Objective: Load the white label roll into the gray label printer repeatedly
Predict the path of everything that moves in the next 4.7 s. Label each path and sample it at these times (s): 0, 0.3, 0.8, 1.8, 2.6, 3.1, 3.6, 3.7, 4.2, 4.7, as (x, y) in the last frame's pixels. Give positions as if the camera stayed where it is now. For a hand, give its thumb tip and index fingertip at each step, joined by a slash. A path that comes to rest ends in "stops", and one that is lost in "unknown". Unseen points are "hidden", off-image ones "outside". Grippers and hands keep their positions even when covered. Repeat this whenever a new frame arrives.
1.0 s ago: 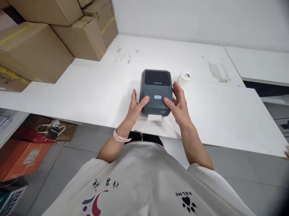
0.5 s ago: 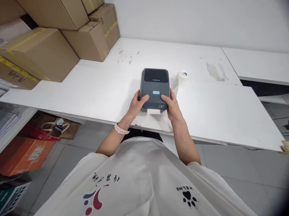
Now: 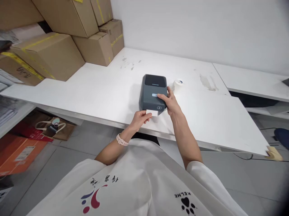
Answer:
full white label roll: (178, 86) (178, 86) (178, 86) (178, 86) (180, 85) (164, 78) (153, 88) stops
nearly empty label roll with trailing strip: hidden hidden hidden (153, 94) (170, 89) stops
left hand: (155, 113)/(152, 118) (153, 114)/(150, 120) (142, 99)/(141, 91) (143, 92)/(146, 86) (143, 91)/(146, 84) (143, 91)/(146, 83) (143, 91)/(146, 85) (143, 91)/(146, 84) stops
right hand: (158, 95)/(167, 86) (156, 95)/(168, 84) (169, 99)/(170, 90) (152, 94)/(147, 92) (181, 90)/(184, 82) (161, 85)/(160, 78) (151, 92)/(149, 85) (151, 96)/(149, 89) (143, 114)/(145, 95) (142, 114)/(144, 96)

